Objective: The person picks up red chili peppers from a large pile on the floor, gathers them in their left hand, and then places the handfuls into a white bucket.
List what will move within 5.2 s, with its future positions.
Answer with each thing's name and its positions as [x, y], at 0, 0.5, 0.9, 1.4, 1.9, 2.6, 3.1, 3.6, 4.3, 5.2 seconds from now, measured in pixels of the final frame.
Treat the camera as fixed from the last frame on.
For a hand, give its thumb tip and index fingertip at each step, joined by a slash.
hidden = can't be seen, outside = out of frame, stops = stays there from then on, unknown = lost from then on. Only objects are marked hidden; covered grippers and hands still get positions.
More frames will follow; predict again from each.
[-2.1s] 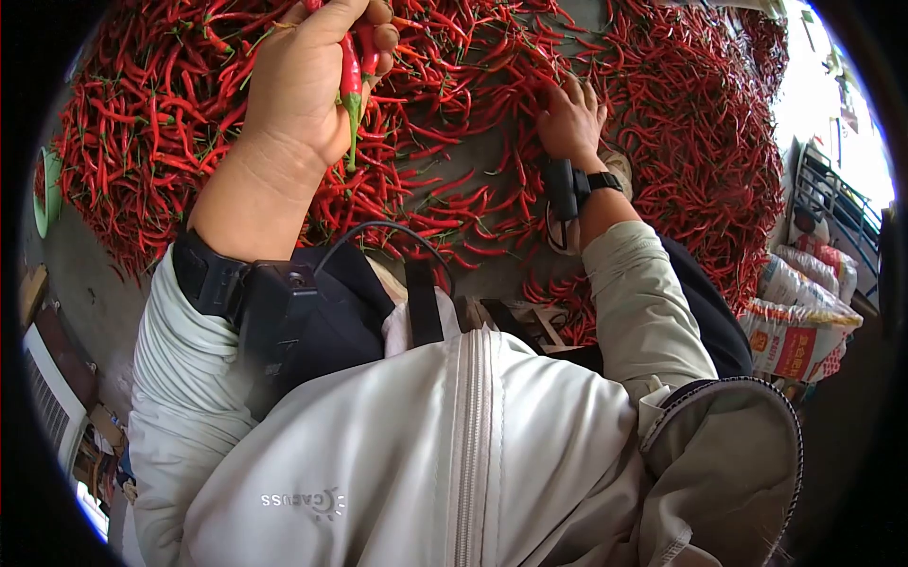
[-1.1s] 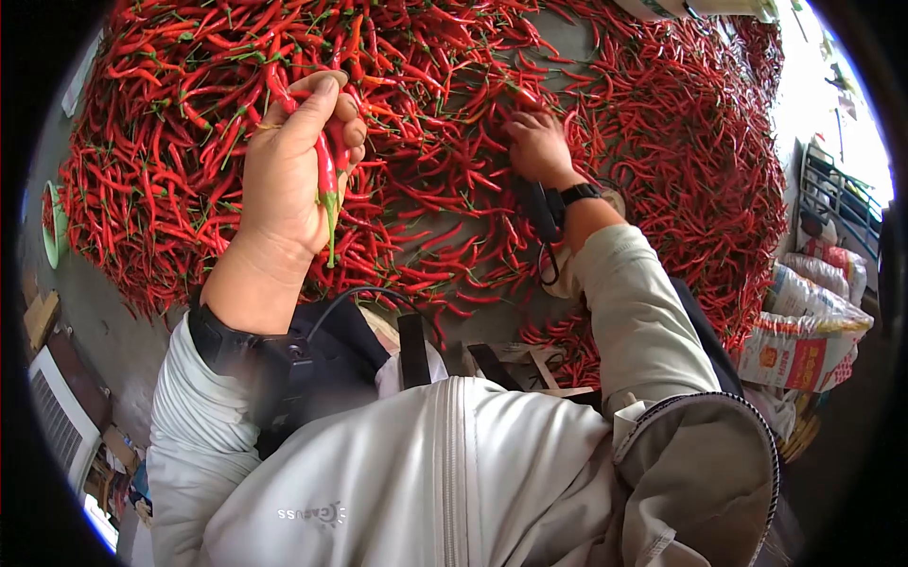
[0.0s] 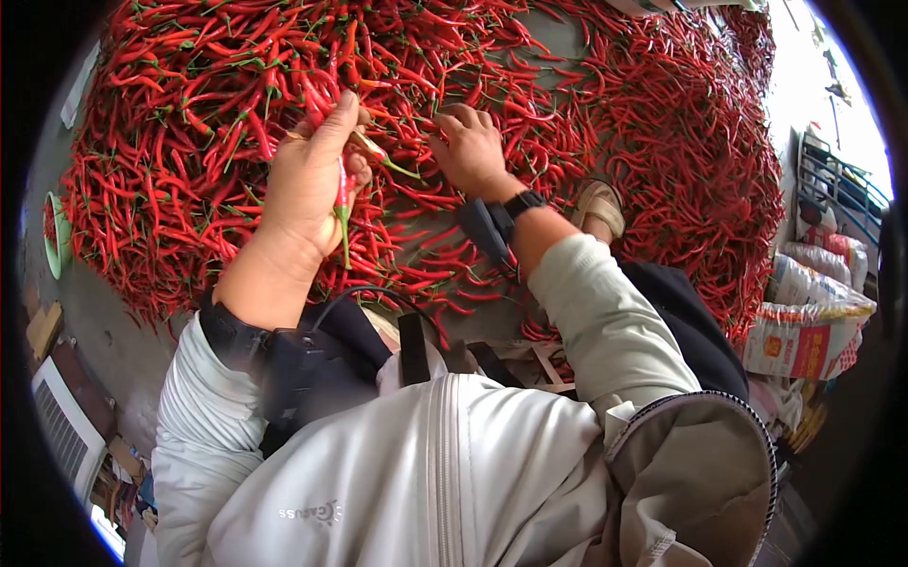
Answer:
bunch of red chili peppers: [338, 159] [341, 160] [346, 170] [331, 179] [330, 171] [360, 157] [368, 154] [351, 162] [363, 159] [364, 176]
orange-red chili pepper: hidden [462, 125] [462, 142] [356, 165] [344, 147] [375, 138] [382, 138] [367, 140] [370, 145] [384, 169]
left hand: [347, 98]/[358, 115] [344, 95]/[356, 118] [374, 123]/[378, 125] [350, 113]/[357, 128] [326, 96]/[344, 115] [363, 89]/[379, 110] [369, 86]/[387, 116] [353, 85]/[372, 111] [369, 90]/[374, 110] [400, 122]/[395, 125]
right hand: [429, 142]/[435, 126] [475, 142]/[474, 131] [486, 156]/[489, 145] [439, 181]/[435, 170] [590, 166]/[589, 149] [553, 176]/[564, 155] [512, 183]/[502, 147] [485, 245]/[478, 229] [555, 132]/[559, 124] [538, 141]/[523, 140]

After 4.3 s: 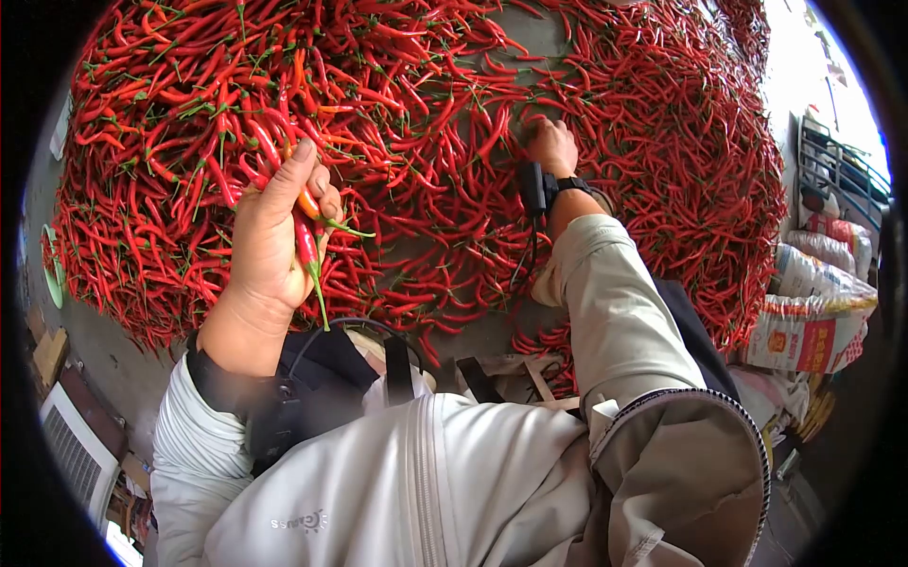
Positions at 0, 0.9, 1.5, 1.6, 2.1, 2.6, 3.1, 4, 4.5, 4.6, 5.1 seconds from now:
bunch of red chili peppers: [302, 220] [304, 240] [310, 248] [306, 246] [303, 240] [315, 225] [323, 220] [322, 227] [320, 229] [316, 225] [311, 226]
orange-red chili pepper: [308, 204] [323, 231] [330, 244] [328, 246] [318, 238] [331, 224] [336, 212] [332, 219] [329, 220] stops
slender red chili pepper: hidden [482, 186] [426, 240] [418, 237] [425, 223] [500, 188] [499, 196] hidden hidden hidden hidden
left hand: [298, 143]/[309, 164] [329, 182]/[327, 183] [348, 208]/[345, 206] [346, 207]/[343, 206] [331, 193]/[327, 190] [343, 176]/[339, 171] [347, 168]/[346, 162] [341, 171]/[342, 165] [339, 175]/[336, 166] [337, 172]/[334, 163] [330, 169]/[332, 166]
right hand: [537, 139]/[541, 129] [507, 163]/[490, 162] [433, 211]/[418, 206] [421, 216]/[402, 193] [428, 226]/[419, 204] [502, 192]/[495, 170] [507, 192]/[489, 169] [495, 203]/[518, 185] [529, 149]/[530, 145] [528, 145]/[527, 135] [544, 177]/[553, 171]

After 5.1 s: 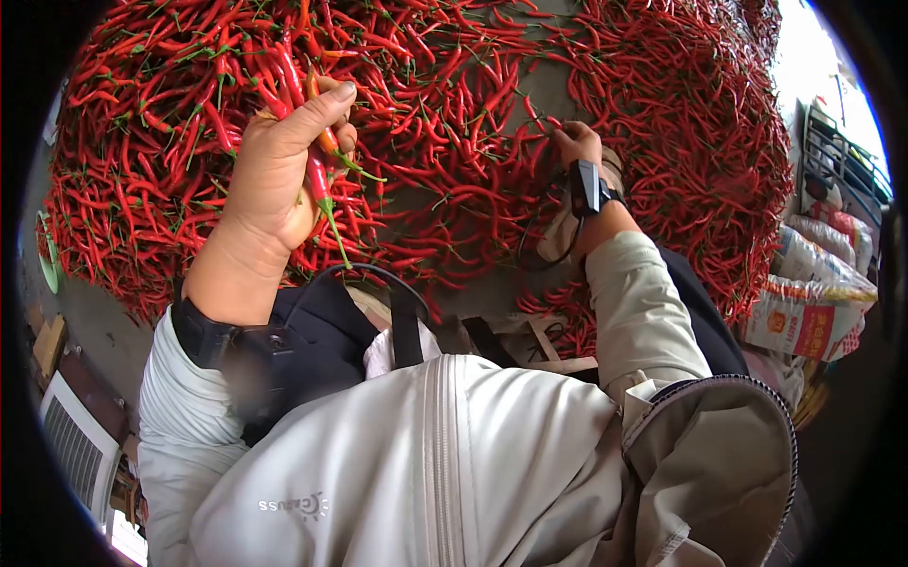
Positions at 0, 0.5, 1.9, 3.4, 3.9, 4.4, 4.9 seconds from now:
bunch of red chili peppers: [314, 150] [311, 153] [298, 200] [297, 183] [300, 180] [288, 182] [278, 188]
orange-red chili pepper: [328, 142] [325, 140] [323, 191] hidden hidden hidden hidden
curved red chili pepper: [556, 126] [582, 130] [445, 239] hidden hidden hidden hidden
left hand: [339, 89]/[340, 89] [338, 87]/[339, 84] [339, 132]/[348, 125] [317, 106]/[341, 90] [315, 108]/[334, 87] [296, 107]/[323, 91] [284, 117]/[307, 93]
right hand: [552, 131]/[561, 126] [584, 129]/[585, 121] [466, 194]/[456, 174] [538, 137]/[543, 103] [460, 209]/[443, 184] [556, 115]/[554, 87] [521, 162]/[514, 135]

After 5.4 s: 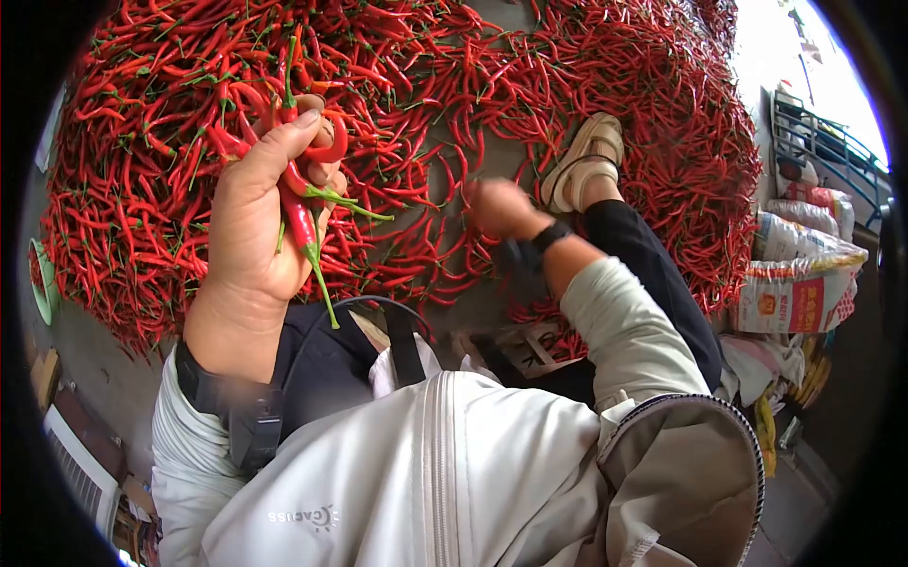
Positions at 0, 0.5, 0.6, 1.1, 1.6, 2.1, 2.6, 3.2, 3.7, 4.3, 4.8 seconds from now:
bunch of red chili peppers: [292, 181] [298, 183] [298, 184] [295, 180] [284, 193] [297, 183] [319, 193] [288, 203] stops
plump red chili pepper with green stem: hidden hidden hidden hidden hidden hidden [482, 118] [282, 156] [284, 153] stops
left hand: [299, 121]/[314, 105] [303, 122]/[319, 105] [306, 121]/[320, 105] [304, 122]/[319, 109] [288, 130]/[307, 114] [304, 126]/[318, 115] [345, 138]/[335, 131] [290, 135]/[291, 129] [299, 136]/[299, 134] [297, 129]/[298, 128] [302, 129]/[303, 132]
right hand: [480, 214]/[480, 205] [503, 164]/[496, 132] [483, 149]/[480, 119] [435, 172]/[425, 152] [479, 184]/[471, 169] [517, 156]/[525, 152] [480, 150]/[462, 146] [435, 177]/[430, 154] [475, 223]/[458, 206] [522, 173]/[526, 156] [508, 184]/[507, 182]

